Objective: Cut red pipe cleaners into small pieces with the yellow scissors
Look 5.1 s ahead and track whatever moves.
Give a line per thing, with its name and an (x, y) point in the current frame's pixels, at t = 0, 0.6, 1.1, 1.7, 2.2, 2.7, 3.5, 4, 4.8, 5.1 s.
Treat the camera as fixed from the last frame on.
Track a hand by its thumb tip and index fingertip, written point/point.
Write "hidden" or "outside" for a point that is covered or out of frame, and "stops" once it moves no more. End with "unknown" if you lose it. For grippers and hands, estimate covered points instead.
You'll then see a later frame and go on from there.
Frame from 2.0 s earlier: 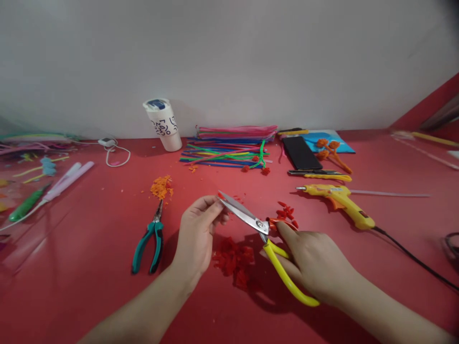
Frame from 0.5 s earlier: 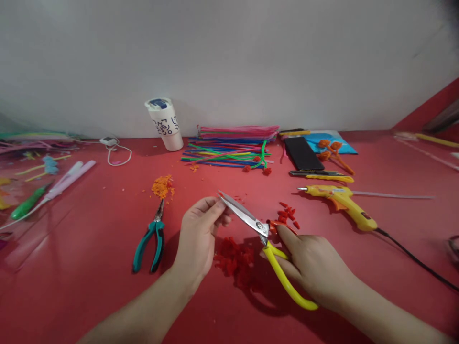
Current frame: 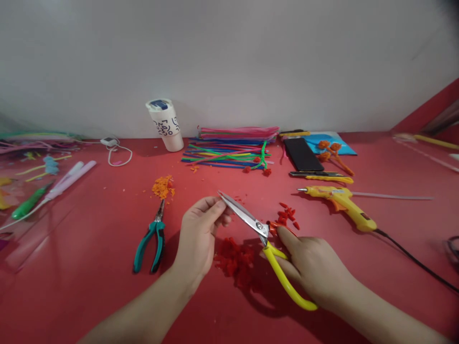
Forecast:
yellow-handled scissors: (266, 237) (285, 216) (289, 212) (281, 217) (273, 225) (267, 233) (267, 234) (268, 232) (297, 212) (286, 220)
small red pipe cleaner piece: (220, 196) (251, 215) (267, 240) (265, 237) (243, 212) (226, 201) (224, 200) (225, 198) (271, 246) (267, 241)
left hand: (226, 203)/(227, 206) (251, 220)/(254, 226) (268, 242)/(269, 248) (261, 237)/(260, 236) (247, 218)/(242, 217) (228, 205)/(230, 204) (228, 205)/(228, 205) (226, 202)/(226, 204) (269, 248)/(268, 252) (272, 249)/(270, 252)
right hand: (266, 249)/(281, 250) (270, 225)/(272, 238) (268, 233)/(271, 239) (272, 239)/(274, 239) (266, 239)/(280, 242) (266, 246)/(280, 243) (268, 244)/(279, 239) (267, 241)/(283, 246) (272, 234)/(279, 246) (269, 244)/(276, 250)

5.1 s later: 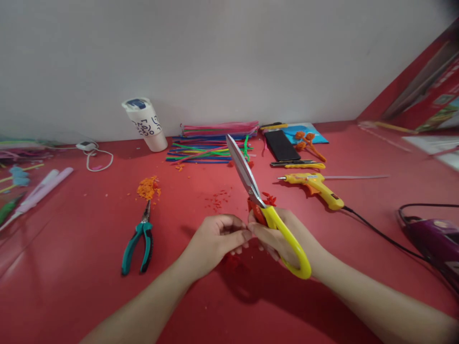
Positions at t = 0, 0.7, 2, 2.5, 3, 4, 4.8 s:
yellow-handled scissors: (264, 206) (269, 200) (247, 229) (247, 227) (271, 197) (266, 192) (265, 204)
small red pipe cleaner piece: (248, 227) (243, 220) (201, 191) (200, 191) (245, 221) hidden hidden
left hand: (252, 234)/(251, 237) (244, 226)/(241, 228) (204, 196)/(205, 195) (203, 195)/(205, 195) (245, 226)/(242, 227) (253, 242)/(257, 239) (243, 221)/(245, 224)
right hand: (250, 231)/(256, 235) (253, 215)/(261, 225) (248, 233)/(256, 231) (246, 233)/(259, 236) (249, 218)/(250, 223) (271, 205)/(282, 207) (255, 219)/(256, 220)

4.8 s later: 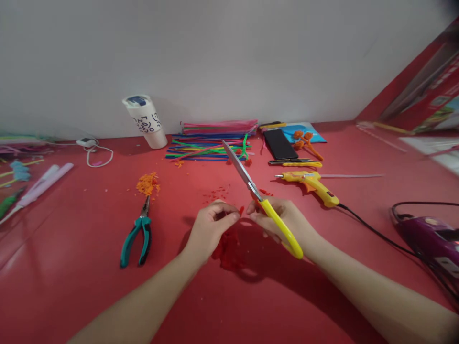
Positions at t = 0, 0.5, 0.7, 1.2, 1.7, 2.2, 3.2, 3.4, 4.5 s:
yellow-handled scissors: (261, 200) (256, 207) (256, 207) (253, 210) (251, 219) (266, 209) (249, 222) (249, 222) (250, 214)
small red pipe cleaner piece: (241, 210) (245, 220) (244, 220) (223, 197) (213, 190) (247, 223) (206, 188) stops
left hand: (239, 216)/(240, 219) (243, 225)/(244, 225) (239, 224)/(243, 224) (224, 204)/(222, 203) (217, 197)/(215, 196) (246, 228)/(249, 230) (209, 193)/(211, 195) stops
right hand: (251, 214)/(252, 215) (251, 223)/(254, 223) (250, 223)/(256, 223) (247, 223)/(259, 222) (248, 227)/(257, 229) (251, 225)/(255, 226) (248, 229)/(257, 223) (249, 229)/(257, 224) (247, 222)/(263, 226)

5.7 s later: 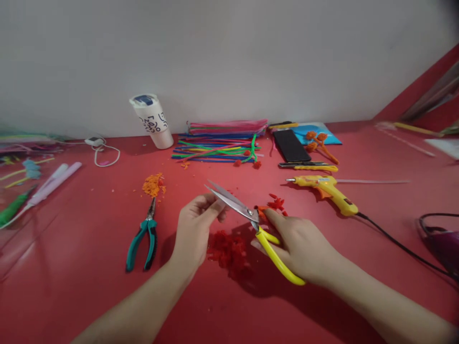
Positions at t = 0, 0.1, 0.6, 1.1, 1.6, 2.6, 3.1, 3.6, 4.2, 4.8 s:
yellow-handled scissors: (257, 225) (257, 224) (258, 225) (259, 226) (259, 226) (274, 209) (260, 220) (259, 225) stops
small red pipe cleaner piece: (219, 197) (216, 195) (214, 195) (214, 194) (213, 193) (257, 232) (218, 194) (213, 195) stops
left hand: (223, 201)/(223, 204) (219, 199)/(220, 202) (217, 200)/(220, 201) (218, 199)/(221, 199) (218, 199)/(221, 198) (262, 237)/(257, 233) (221, 199)/(221, 199) stops

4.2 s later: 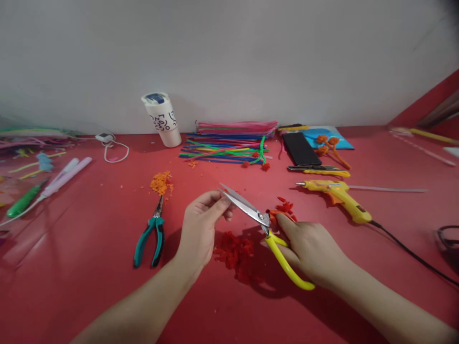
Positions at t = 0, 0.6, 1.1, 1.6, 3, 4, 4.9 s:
yellow-handled scissors: (268, 227) (268, 228) (274, 220) (292, 209) (269, 230) (282, 209) (288, 194)
small red pipe cleaner piece: (224, 194) (224, 193) (232, 194) (269, 234) (227, 195) (258, 225) hidden
left hand: (230, 199)/(231, 201) (230, 198)/(231, 200) (236, 201)/(236, 203) (270, 236)/(270, 239) (232, 199)/(234, 203) (258, 228)/(257, 230) (249, 241)/(259, 247)
right hand: (265, 237)/(279, 236) (265, 237)/(279, 236) (267, 231)/(283, 238) (269, 228)/(272, 230) (266, 241)/(280, 235) (267, 226)/(275, 231) (294, 207)/(306, 213)

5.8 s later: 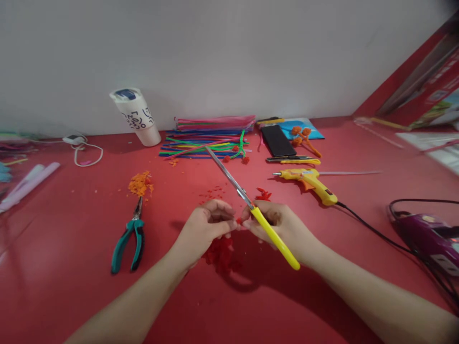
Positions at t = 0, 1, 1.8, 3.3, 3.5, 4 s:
yellow-handled scissors: (252, 207) (256, 202) (245, 219) (262, 198) (264, 198) (253, 210)
small red pipe cleaner piece: (240, 222) (235, 216) (199, 190) (229, 207) (245, 226) (232, 213)
left hand: (237, 224)/(234, 216) (236, 219)/(234, 219) (203, 193)/(205, 194) (232, 212)/(233, 216) (245, 230)/(247, 234) (236, 219)/(233, 220)
right hand: (245, 225)/(250, 224) (245, 215)/(257, 219) (246, 225)/(256, 222) (246, 214)/(248, 216) (244, 218)/(245, 218) (243, 225)/(257, 227)

